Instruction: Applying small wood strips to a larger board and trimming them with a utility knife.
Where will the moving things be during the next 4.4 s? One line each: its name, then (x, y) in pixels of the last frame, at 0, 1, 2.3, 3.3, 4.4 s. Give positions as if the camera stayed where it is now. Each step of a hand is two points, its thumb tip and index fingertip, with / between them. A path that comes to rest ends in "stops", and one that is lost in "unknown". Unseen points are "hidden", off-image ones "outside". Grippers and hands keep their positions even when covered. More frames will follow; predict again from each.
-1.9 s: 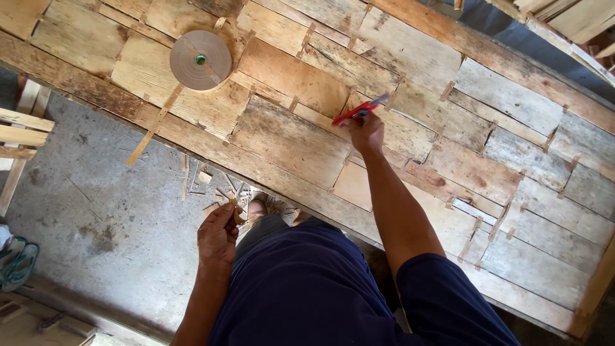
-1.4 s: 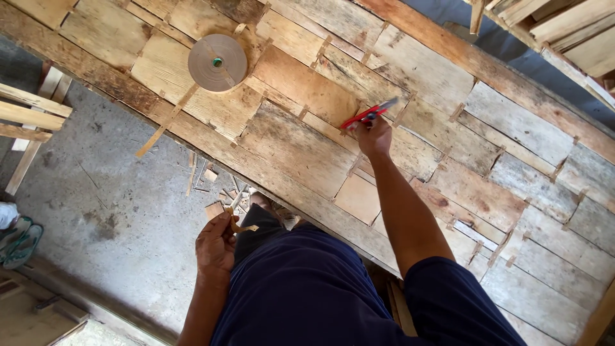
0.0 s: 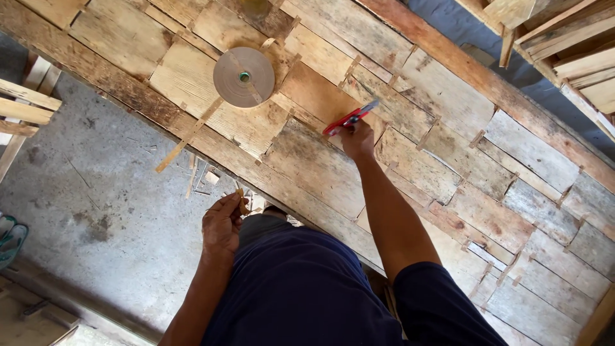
red utility knife: (352, 117) (369, 74) (339, 108) (340, 209) (331, 233)
short strip of brown tape: (240, 199) (220, 185) (227, 141) (321, 212) (317, 219)
left hand: (235, 198)/(237, 195) (212, 179)/(215, 177) (222, 134)/(225, 134) (317, 213)/(319, 212) (321, 223)/(327, 210)
right hand: (341, 125)/(346, 124) (352, 80)/(360, 82) (321, 116)/(325, 110) (327, 217)/(330, 209) (329, 241)/(338, 234)

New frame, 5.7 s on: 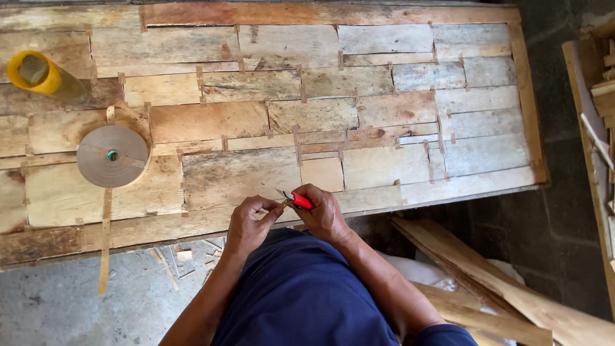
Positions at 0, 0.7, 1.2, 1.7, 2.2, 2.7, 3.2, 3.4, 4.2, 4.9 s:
red utility knife: (298, 200) (321, 159) (379, 74) (353, 39) (351, 40) (353, 39) (358, 64) (329, 80) (16, 52) (1, 55)
yellow cup with sponge: (42, 76) (42, 76) (42, 76) (42, 76) (42, 76) (42, 76) (42, 76) (42, 76) (42, 76) (26, 68)
short strip of brown tape: (283, 205) (310, 171) (280, 211) (277, 193) (280, 185) (276, 185) (239, 202) (222, 209) (122, 247) (100, 255)
left hand: (281, 210)/(277, 207) (306, 180)/(305, 184) (280, 200)/(278, 204) (280, 197)/(279, 201) (283, 190)/(282, 194) (279, 190)/(277, 192) (243, 208)/(243, 209) (226, 216)/(227, 217) (126, 252)/(130, 251) (105, 261)/(109, 259)
right hand: (291, 204)/(295, 198) (319, 165)/(321, 161) (380, 70)/(362, 81) (341, 52)/(343, 49) (340, 57)/(341, 54) (345, 50)/(346, 48) (347, 76)/(345, 75) (319, 84)/(322, 92) (28, 89)/(16, 37) (21, 91)/(15, 37)

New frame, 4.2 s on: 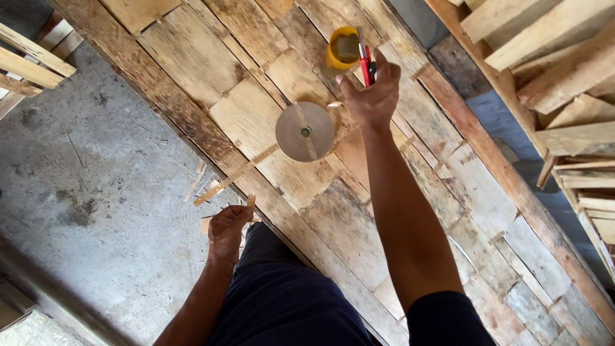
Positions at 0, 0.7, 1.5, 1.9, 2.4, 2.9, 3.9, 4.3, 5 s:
red utility knife: (365, 60) (345, 35) (382, 91) (468, 204) (547, 313) (550, 304) (571, 333) outside (394, 345)
yellow cup with sponge: (344, 49) (343, 50) (373, 103) (441, 201) (504, 286) (505, 273) (495, 267) stops
short strip of brown tape: (251, 203) (233, 189) (254, 187) (303, 210) (341, 272) (334, 292) (337, 289) (308, 265) (259, 204)
left hand: (250, 211)/(251, 210) (232, 197)/(234, 197) (252, 195)/(252, 194) (298, 218)/(298, 216) (336, 280)/(335, 278) (330, 301)/(329, 297) (334, 298)/(331, 293) (308, 261)/(306, 259) (261, 199)/(259, 197)
right hand: (340, 80)/(376, 53) (325, 62)/(364, 34) (367, 106)/(398, 95) (445, 215)/(484, 214) (517, 312)/(557, 328) (524, 306)/(561, 321) (533, 317)/outside outside (386, 345)/outside

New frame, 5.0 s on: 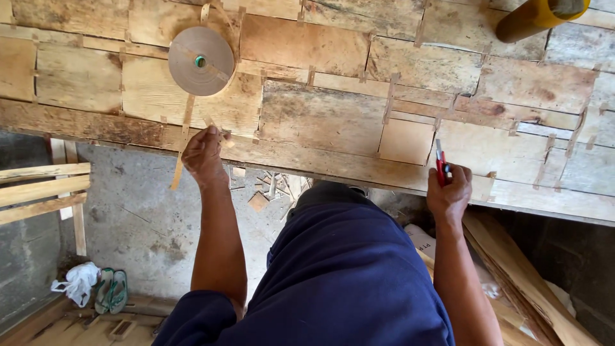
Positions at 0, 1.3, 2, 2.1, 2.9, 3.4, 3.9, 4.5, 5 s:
red utility knife: (441, 164) (317, 129) (301, 136) (300, 137) (296, 135) (308, 121) (302, 129) (300, 129) (322, 146)
short strip of brown tape: (217, 134) (289, 189) (304, 171) (305, 171) (305, 180) (305, 178) (305, 182) (305, 178) (305, 177)
left hand: (213, 128)/(213, 129) (289, 169)/(289, 173) (306, 155)/(306, 162) (306, 155)/(306, 162) (304, 149)/(307, 159) (301, 150)/(304, 159) (302, 151)/(306, 159) (303, 149)/(306, 162) (306, 152)/(305, 157)
right hand: (433, 170)/(444, 169) (314, 141)/(325, 134) (305, 150)/(309, 145) (307, 151)/(312, 147) (305, 149)/(313, 141) (308, 136)/(317, 121) (306, 141)/(315, 128) (309, 147)/(316, 129) (332, 154)/(330, 138)

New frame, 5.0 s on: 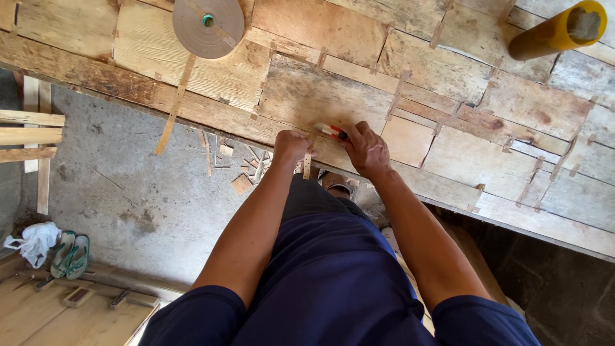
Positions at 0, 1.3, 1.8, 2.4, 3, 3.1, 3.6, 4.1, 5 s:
red utility knife: (333, 132) (327, 141) (315, 121) (334, 138) (417, 209) (432, 211) (510, 193) (559, 153) hidden
short strip of brown tape: (307, 163) (306, 162) (279, 170) (280, 147) (355, 132) (369, 132) (410, 156) (490, 163) (582, 163)
left hand: (312, 137)/(311, 142) (308, 141)/(309, 143) (273, 153)/(276, 156) (280, 139)/(283, 140) (356, 117)/(357, 120) (371, 118)/(372, 121) (411, 142)/(411, 144) (488, 149)/(487, 150) (585, 150)/(569, 151)
right hand: (342, 142)/(343, 125) (340, 150)/(338, 135) (313, 133)/(329, 124) (328, 152)/(345, 137) (416, 207)/(420, 210) (431, 208)/(434, 210) (512, 201)/(519, 201) (568, 171)/(584, 167) outside

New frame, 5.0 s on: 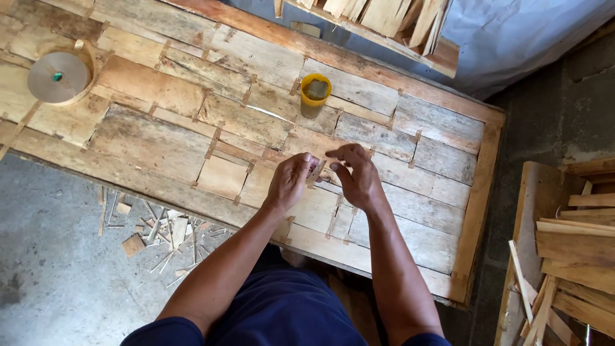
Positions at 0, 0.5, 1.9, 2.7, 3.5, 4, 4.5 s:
short strip of brown tape: (319, 170) (320, 156) (323, 110) (313, 101) (355, 100) (335, 86) (336, 92)
left hand: (306, 155)/(316, 164) (309, 145)/(319, 159) (256, 125)/(265, 124) (335, 96)/(310, 109) (330, 97)/(303, 114) (311, 79)/(307, 69) (326, 102)/(323, 104)
right hand: (333, 163)/(329, 156) (326, 154)/(329, 153) (319, 110)/(322, 111) (339, 99)/(343, 105) (382, 94)/(381, 97) (343, 84)/(346, 86) (346, 83)/(346, 87)

